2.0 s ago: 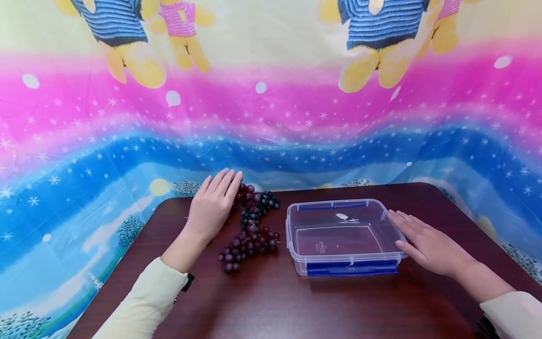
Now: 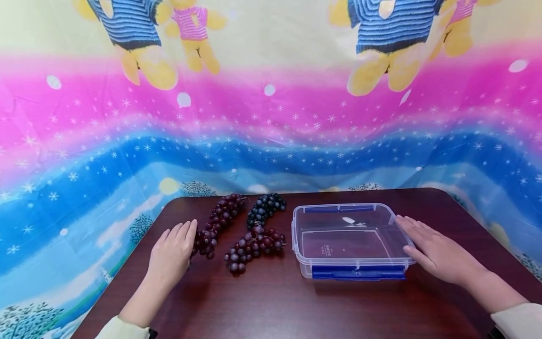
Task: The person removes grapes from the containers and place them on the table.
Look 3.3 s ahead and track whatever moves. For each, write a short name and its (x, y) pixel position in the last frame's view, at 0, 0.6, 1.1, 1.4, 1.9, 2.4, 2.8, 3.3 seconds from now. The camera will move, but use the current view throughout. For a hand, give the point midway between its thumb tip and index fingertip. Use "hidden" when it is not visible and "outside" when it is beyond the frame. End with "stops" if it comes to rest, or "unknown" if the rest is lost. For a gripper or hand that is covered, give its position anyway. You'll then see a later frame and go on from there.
bunch of dark red grapes: (198, 243) (196, 255) (193, 258) (196, 259) stops
left hand: (192, 233) (189, 245) (184, 249) (190, 253) (193, 262) (192, 263) (197, 264) (199, 263)

